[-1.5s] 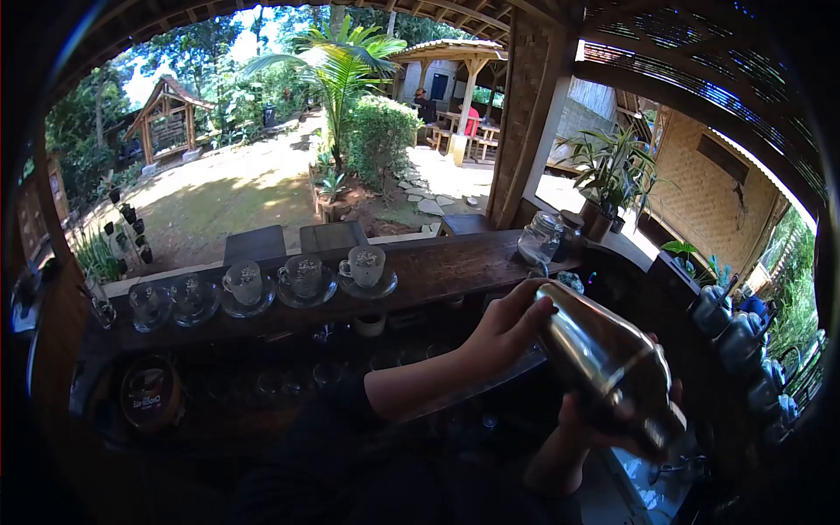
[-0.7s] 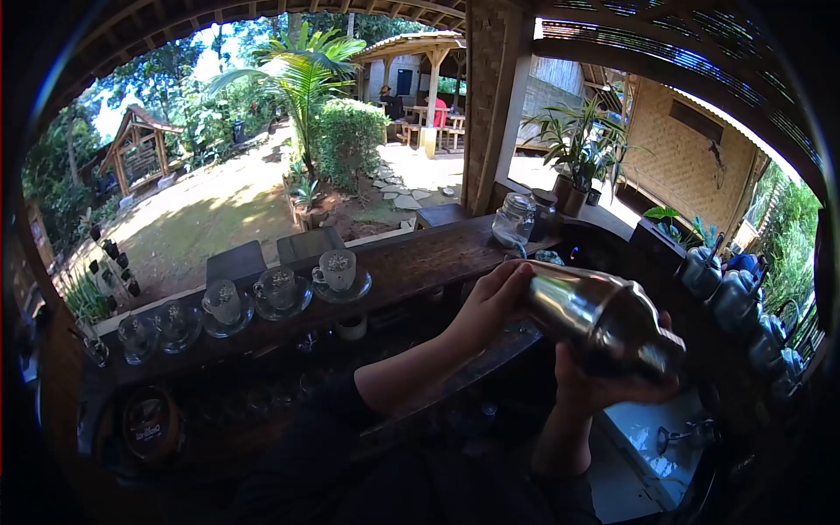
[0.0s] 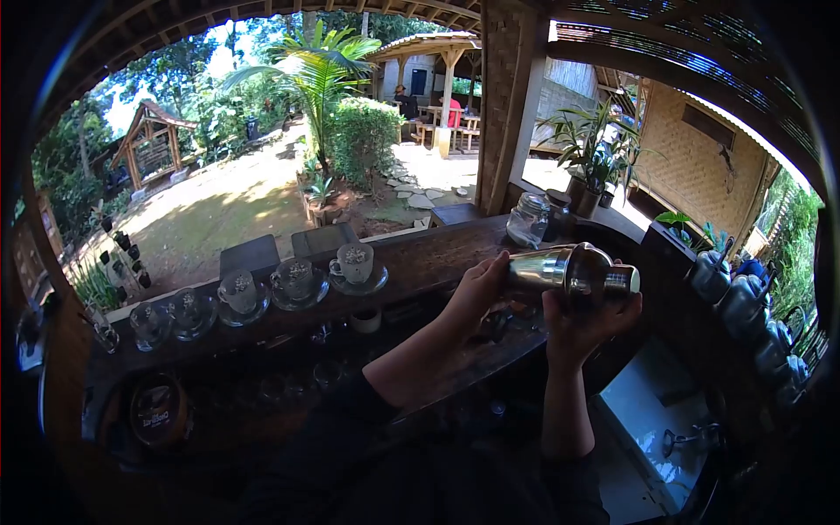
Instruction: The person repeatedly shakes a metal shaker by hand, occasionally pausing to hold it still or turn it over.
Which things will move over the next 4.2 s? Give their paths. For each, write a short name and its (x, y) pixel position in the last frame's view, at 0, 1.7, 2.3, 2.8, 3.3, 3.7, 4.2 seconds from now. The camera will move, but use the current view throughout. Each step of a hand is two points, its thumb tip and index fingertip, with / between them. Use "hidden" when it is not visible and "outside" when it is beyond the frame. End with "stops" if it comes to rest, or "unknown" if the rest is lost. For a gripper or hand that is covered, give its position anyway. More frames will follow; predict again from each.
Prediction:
stainless steel cocktail shaker: (572, 272) (336, 332) (256, 397) (247, 427) (224, 389) (236, 391) (220, 364)
left hand: (512, 258)/(524, 261) (327, 305)/(347, 288) (232, 356)/(244, 328) (186, 356)/(194, 327) (185, 341)/(196, 315) (194, 338)/(210, 315) (215, 353)/(223, 334)
right hand: (546, 295)/(640, 289) (362, 374)/(337, 370) (296, 427)/(266, 457) (287, 459)/(305, 512) (259, 419)/(264, 457) (277, 437)/(278, 471) (249, 399)/(215, 389)

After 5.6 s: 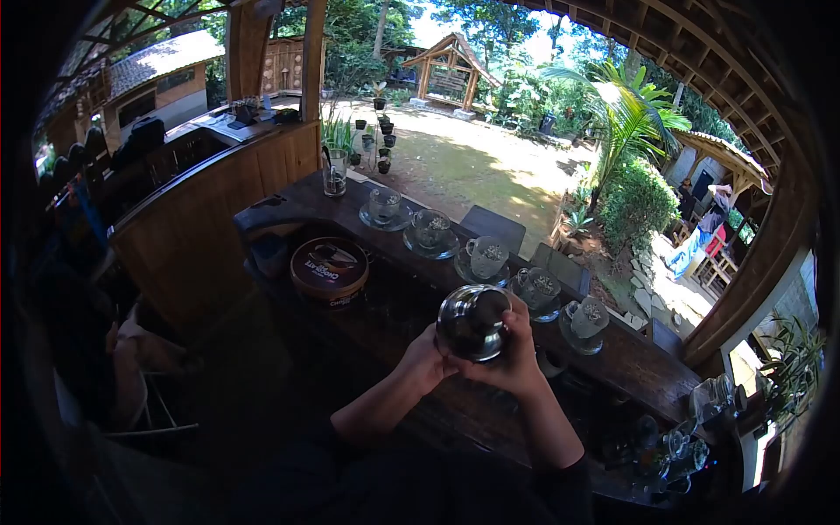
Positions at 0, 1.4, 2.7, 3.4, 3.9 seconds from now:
stainless steel cocktail shaker: (472, 323) (440, 361) (402, 377) (436, 317) (415, 363)
left hand: (442, 322)/(459, 323) (416, 302)/(444, 288) (388, 283)/(428, 272) (404, 311)/(427, 304) (402, 295)/(435, 282)
right hand: (455, 371)/(496, 328) (430, 414)/(444, 422) (401, 425)/(398, 477) (423, 371)/(449, 341) (415, 416)/(418, 449)

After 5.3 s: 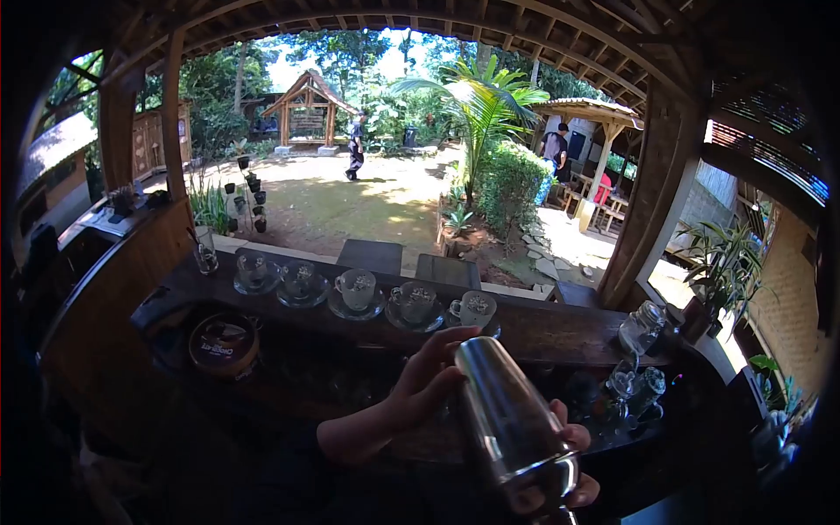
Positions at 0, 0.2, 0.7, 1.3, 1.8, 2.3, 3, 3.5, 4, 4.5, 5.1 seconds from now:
stainless steel cocktail shaker: (516, 425) (572, 364) (654, 404) (651, 482) (670, 433) (670, 394) (605, 446) (484, 386) (381, 334) (307, 349) (306, 399)
left hand: (456, 359)/(472, 329) (522, 336)/(530, 335) (611, 362)/(620, 350) (649, 401)/(673, 380) (659, 355)/(669, 360) (645, 344)/(646, 357) (608, 341)/(630, 348) (463, 324)/(501, 326) (327, 335)/(389, 332) (300, 338)/(335, 335) (277, 328)/(326, 315)
right hand: (509, 469)/(561, 416) (549, 400)/(630, 415) (638, 430)/(697, 469) (625, 472)/(695, 504) (627, 447)/(685, 507) (640, 422)/(698, 467) (565, 512)/(640, 494) (476, 432)/(473, 450) (384, 390)/(364, 377) (331, 395)/(303, 388) (340, 446)/(328, 485)

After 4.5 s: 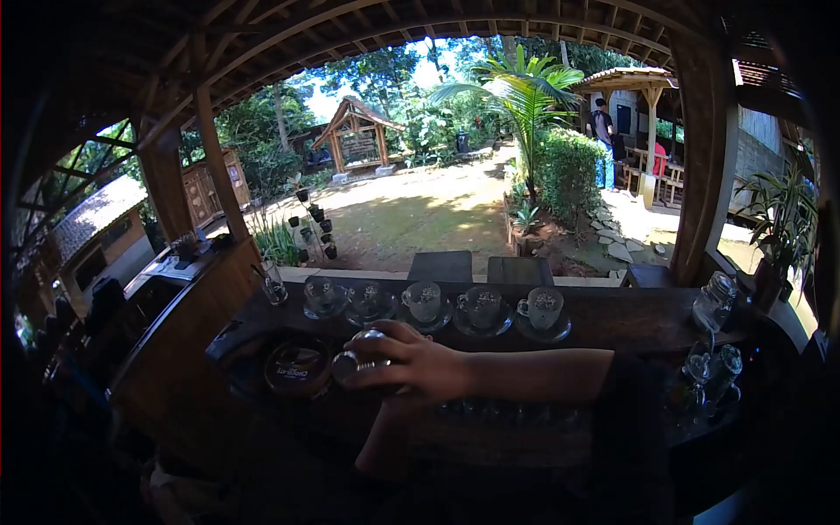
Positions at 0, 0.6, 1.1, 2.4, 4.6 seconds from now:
stainless steel cocktail shaker: (367, 364) (364, 410) (351, 375) (363, 363) (734, 349)
left hand: (366, 354)/(401, 348) (338, 346)/(384, 329) (301, 392)/(321, 365) (322, 347)/(376, 330) (691, 297)/(688, 317)
right hand: (385, 405)/(353, 399) (393, 453)/(374, 489) (373, 417)/(348, 419) (384, 416)/(355, 406) unknown

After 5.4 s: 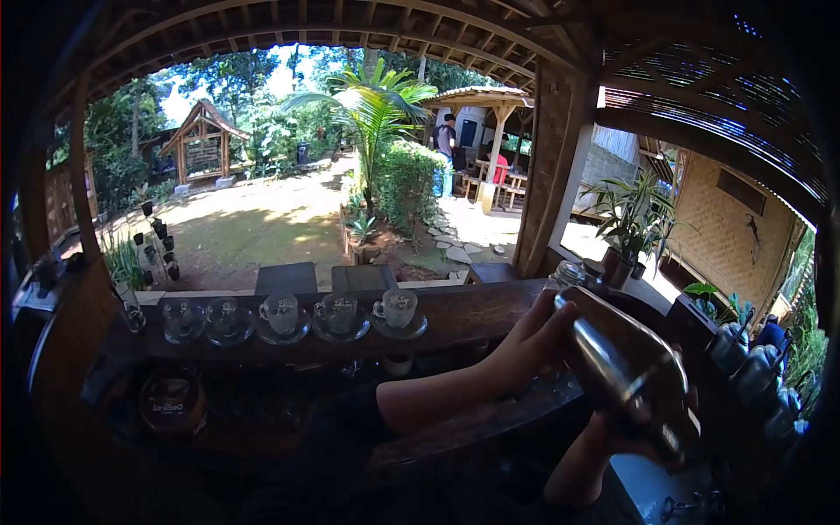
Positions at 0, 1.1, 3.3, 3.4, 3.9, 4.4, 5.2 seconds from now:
stainless steel cocktail shaker: (630, 370) (600, 296) (594, 333) (591, 323) (600, 335) (614, 383) (587, 367)
left hand: (570, 302)/(573, 307) (544, 278)/(560, 288) (541, 307)/(548, 304) (539, 308)/(544, 309) (542, 318)/(546, 313) (565, 322)/(573, 314) (542, 316)/(551, 313)
right hand: (618, 441)/(688, 384) (582, 319)/(654, 324) (588, 359)/(626, 348) (579, 353)/(630, 339) (608, 368)/(651, 340) (608, 394)/(653, 380) (574, 391)/(622, 393)

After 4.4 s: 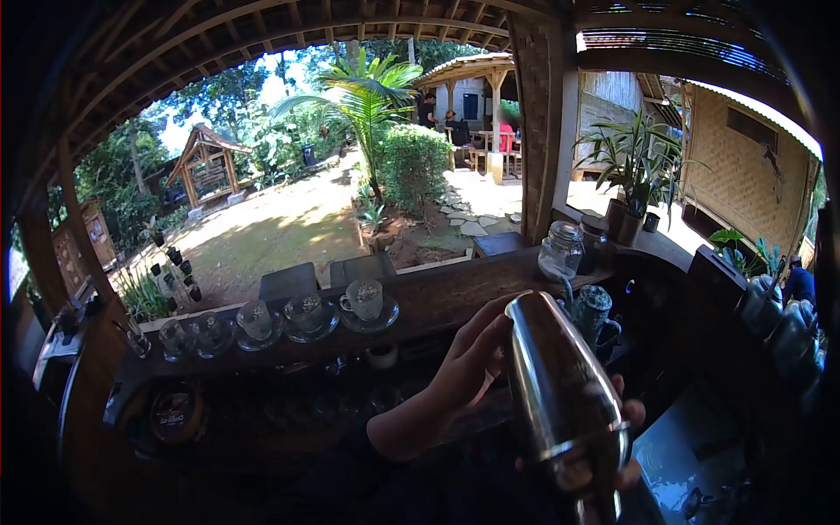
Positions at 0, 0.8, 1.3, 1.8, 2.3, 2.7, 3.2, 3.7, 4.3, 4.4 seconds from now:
stainless steel cocktail shaker: (564, 398) (536, 369) (518, 409) (324, 418) (208, 440) (193, 455) (179, 413) (186, 428) (189, 432) (195, 387)
left hand: (497, 308)/(518, 294) (478, 299)/(498, 293) (430, 307)/(467, 287) (291, 336)/(317, 329) (194, 401)/(201, 385) (167, 407)/(186, 390) (172, 424)/(193, 402) (174, 422)/(200, 405) (178, 401)/(190, 387) (197, 394)/(208, 384)
right hand: (544, 419)/(617, 405) (508, 405)/(571, 417) (464, 407)/(573, 360) (319, 467)/(295, 469) (230, 482)/(208, 499) (220, 500)/(206, 524) (201, 452)/(166, 453) (206, 456)/(170, 453) (212, 470)/(195, 488) (205, 432)/(173, 422)

